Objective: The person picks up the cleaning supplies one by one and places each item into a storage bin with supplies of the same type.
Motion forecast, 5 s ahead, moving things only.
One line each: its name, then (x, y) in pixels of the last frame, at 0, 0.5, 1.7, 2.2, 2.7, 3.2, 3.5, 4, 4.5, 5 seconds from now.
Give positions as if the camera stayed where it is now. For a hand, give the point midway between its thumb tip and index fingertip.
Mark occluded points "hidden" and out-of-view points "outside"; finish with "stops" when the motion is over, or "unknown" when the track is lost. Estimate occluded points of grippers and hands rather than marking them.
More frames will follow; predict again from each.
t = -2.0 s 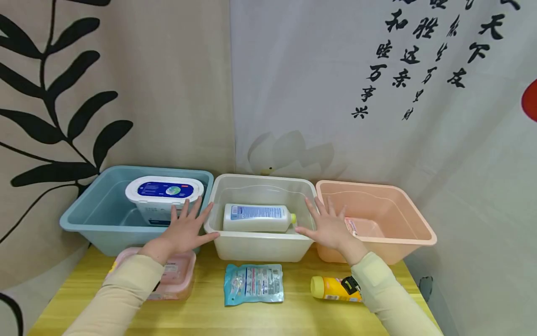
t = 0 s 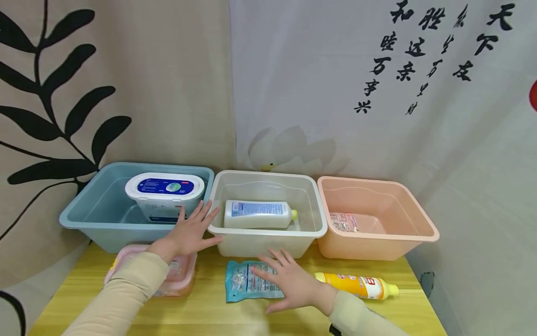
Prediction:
light blue plastic pouch: (253, 281) (253, 281) (253, 281) (251, 280) (252, 280) (254, 277) (257, 277) (264, 276) (269, 274) (273, 266)
right hand: (253, 289) (247, 290) (243, 291) (243, 289) (242, 287) (246, 284) (249, 283) (256, 284) (262, 281) (267, 274)

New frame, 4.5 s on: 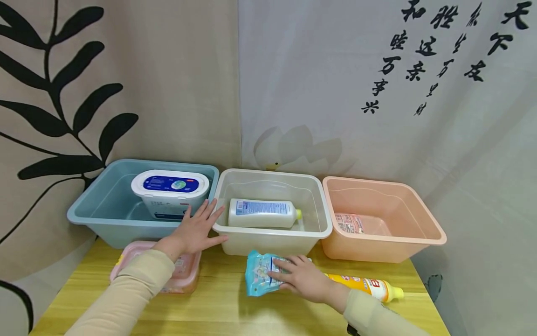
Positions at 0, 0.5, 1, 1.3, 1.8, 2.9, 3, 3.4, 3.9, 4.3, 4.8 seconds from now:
light blue plastic pouch: (274, 273) (279, 266) (281, 267) (286, 259) (299, 236) (338, 195) (340, 192) (345, 189) (349, 194) (348, 198) (347, 202)
right hand: (267, 281) (272, 274) (276, 275) (280, 268) (294, 244) (334, 200) (336, 198) (340, 191) (343, 195) (341, 198) (339, 200)

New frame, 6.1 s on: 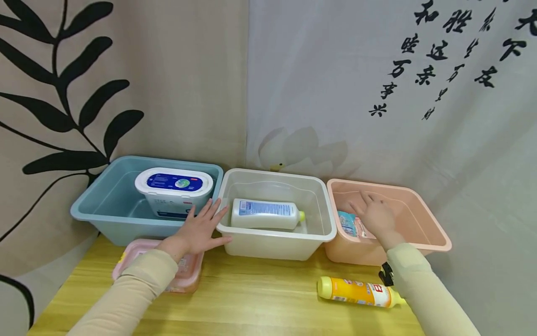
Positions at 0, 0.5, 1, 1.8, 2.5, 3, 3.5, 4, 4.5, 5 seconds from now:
yellow detergent bottle: (360, 291) (360, 291) (360, 291) (360, 291) (360, 291) (360, 291) (359, 290) (357, 291) (351, 291) (346, 286)
right hand: (351, 196) (354, 207) (356, 228) (369, 272) (372, 287) (364, 289) (361, 293) (360, 293) (356, 294) (352, 290)

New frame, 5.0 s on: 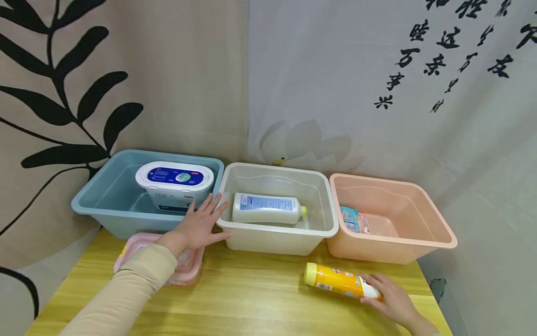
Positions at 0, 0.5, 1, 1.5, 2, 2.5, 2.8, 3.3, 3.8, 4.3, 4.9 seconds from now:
yellow detergent bottle: (347, 283) (342, 276) (342, 265) (341, 252) (336, 234) (322, 209) (313, 201) (301, 193) (291, 186) (278, 188) (271, 191)
right hand: (354, 287) (352, 280) (354, 269) (354, 256) (348, 238) (336, 214) (325, 205) (311, 196) (299, 186) (284, 186) (277, 189)

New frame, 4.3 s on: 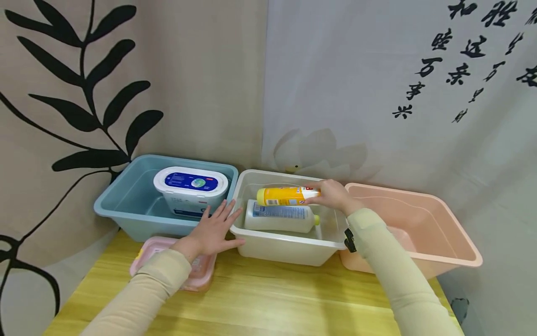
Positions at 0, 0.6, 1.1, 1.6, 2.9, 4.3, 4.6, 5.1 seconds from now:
yellow detergent bottle: (292, 196) (285, 198) (281, 196) (278, 196) (283, 201) stops
right hand: (299, 194) (291, 197) (285, 195) (283, 196) (294, 186) (336, 207) (343, 223) (345, 246)

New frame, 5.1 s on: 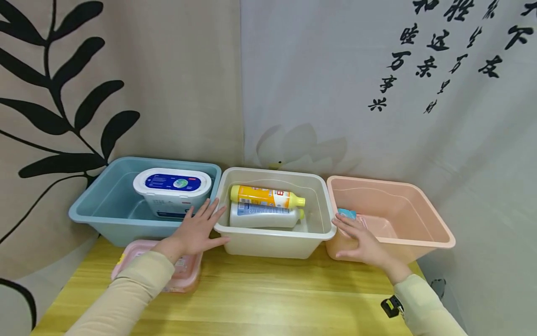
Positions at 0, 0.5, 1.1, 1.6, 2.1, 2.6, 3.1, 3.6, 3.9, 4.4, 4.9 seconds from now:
left hand: (223, 221) (222, 221) (194, 232) (180, 255) (166, 266) (161, 263) (163, 266) (165, 270) (164, 272) (167, 272) (162, 269)

